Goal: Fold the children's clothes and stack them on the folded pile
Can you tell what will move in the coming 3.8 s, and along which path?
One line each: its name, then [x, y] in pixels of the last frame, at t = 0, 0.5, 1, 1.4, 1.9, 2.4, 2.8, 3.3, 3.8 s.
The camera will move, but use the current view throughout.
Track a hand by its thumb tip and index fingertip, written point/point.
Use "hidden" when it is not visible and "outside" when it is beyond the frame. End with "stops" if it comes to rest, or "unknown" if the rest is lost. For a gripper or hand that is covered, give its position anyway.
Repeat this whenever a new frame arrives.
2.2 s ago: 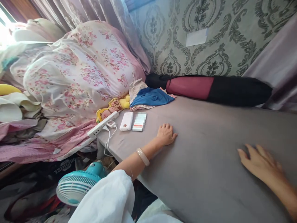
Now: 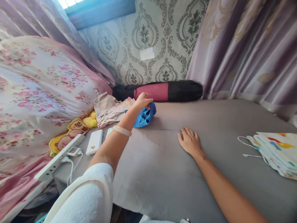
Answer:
blue Pepsi T-shirt: [145, 115] [170, 116] [191, 119] [177, 121] [171, 120] [190, 124] [199, 137] [195, 145] [190, 142]
left hand: [153, 100]/[152, 97] [178, 102]/[180, 91] [192, 112]/[198, 101] [176, 103]/[179, 100] [154, 106]/[157, 105] [158, 108]/[160, 107] [159, 112]/[162, 111] [166, 125]/[166, 124] [162, 116]/[164, 116]
right hand: [180, 135]/[181, 130] [184, 131]/[180, 129] [182, 127]/[181, 132] [183, 129]/[184, 131] [190, 123]/[193, 122] [216, 109]/[214, 108] [223, 119]/[224, 117] [211, 130]/[209, 130] [200, 125]/[200, 123]

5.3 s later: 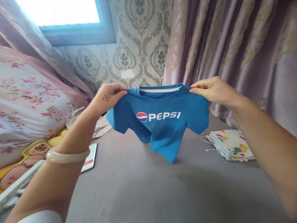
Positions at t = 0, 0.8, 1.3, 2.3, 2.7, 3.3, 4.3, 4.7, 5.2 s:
blue Pepsi T-shirt: [160, 123] [157, 112] [155, 114] [159, 126] [158, 158] [157, 159] [157, 156] [157, 155] [157, 152]
left hand: [127, 92]/[127, 92] [132, 90]/[131, 91] [130, 88]/[131, 88] [115, 75]/[117, 78] [136, 119]/[137, 120] [138, 123]/[140, 123] [144, 123]/[144, 123] [144, 123]/[142, 125] [134, 125]/[132, 128]
right hand: [188, 90]/[187, 91] [182, 84]/[180, 87] [182, 84]/[180, 86] [198, 78]/[196, 78] [175, 119]/[174, 121] [170, 123]/[168, 123] [163, 122]/[163, 122] [163, 122]/[164, 123] [178, 126]/[178, 127]

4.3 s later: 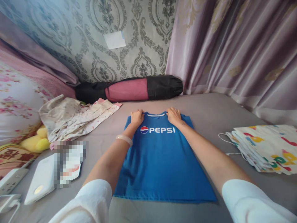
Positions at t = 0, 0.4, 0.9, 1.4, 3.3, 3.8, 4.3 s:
blue Pepsi T-shirt: [160, 155] [159, 154] [159, 153] [159, 152] [156, 149] [158, 154] [159, 155]
left hand: [143, 114]/[144, 114] [143, 115]/[141, 117] [130, 119]/[127, 123] [132, 121]/[130, 118] [117, 125]/[116, 126] [123, 170]/[117, 175] [124, 177]/[114, 181]
right hand: [168, 113]/[167, 113] [168, 113]/[169, 114] [188, 118]/[188, 120] [189, 118]/[188, 118] [199, 123]/[196, 124] [195, 163]/[206, 174] [200, 178]/[213, 187]

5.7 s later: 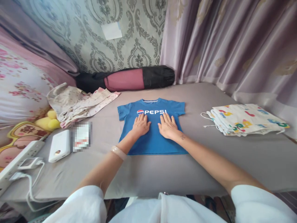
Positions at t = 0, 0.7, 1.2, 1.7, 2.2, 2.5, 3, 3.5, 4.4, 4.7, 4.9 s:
left hand: [149, 122]/[146, 116] [149, 106]/[143, 102] [149, 103]/[142, 100] [146, 107]/[142, 103] [150, 134]/[146, 124] [152, 146]/[152, 134] [130, 133]/[130, 126] [141, 116]/[137, 118] [185, 116]/[183, 112] [182, 114]/[184, 111] [181, 113]/[184, 112]
right hand: [160, 123]/[162, 116] [158, 107]/[160, 103] [155, 103]/[160, 99] [155, 109]/[159, 105] [155, 133]/[158, 123] [157, 145]/[154, 134] [181, 137]/[179, 128] [186, 135]/[182, 135] [190, 133]/[186, 131] stops

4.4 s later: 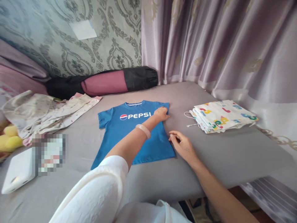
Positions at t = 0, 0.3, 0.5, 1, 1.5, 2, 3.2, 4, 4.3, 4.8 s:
blue Pepsi T-shirt: [132, 129] [134, 128] [134, 127] [139, 136] [138, 135] [137, 135] [141, 137] [141, 137] stops
left hand: [169, 116]/[167, 113] [166, 115]/[168, 111] [165, 114]/[168, 112] [155, 106]/[154, 99] [145, 108]/[145, 104] [141, 114]/[143, 110] [141, 114]/[142, 109] stops
right hand: [172, 135]/[169, 133] [171, 136]/[168, 135] [170, 136]/[168, 135] [166, 145]/[165, 133] [165, 151]/[160, 136] [160, 147]/[156, 146] [149, 107]/[151, 102] [146, 108]/[147, 104] [145, 111]/[146, 106] [153, 106]/[151, 102]

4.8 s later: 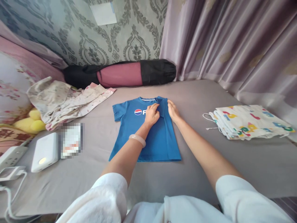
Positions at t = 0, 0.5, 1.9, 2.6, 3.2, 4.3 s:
blue Pepsi T-shirt: [151, 133] [152, 132] [150, 129] [148, 128] stops
left hand: [156, 112]/[160, 105] [156, 111]/[160, 109] [133, 141]/[125, 132] [129, 141]/[125, 133] [128, 141]/[127, 134] [134, 136]/[131, 128]
right hand: [170, 103]/[167, 100] [171, 102]/[167, 99] [156, 104]/[161, 100] [160, 113]/[162, 106] [158, 125]/[160, 116] [155, 120]/[157, 113]

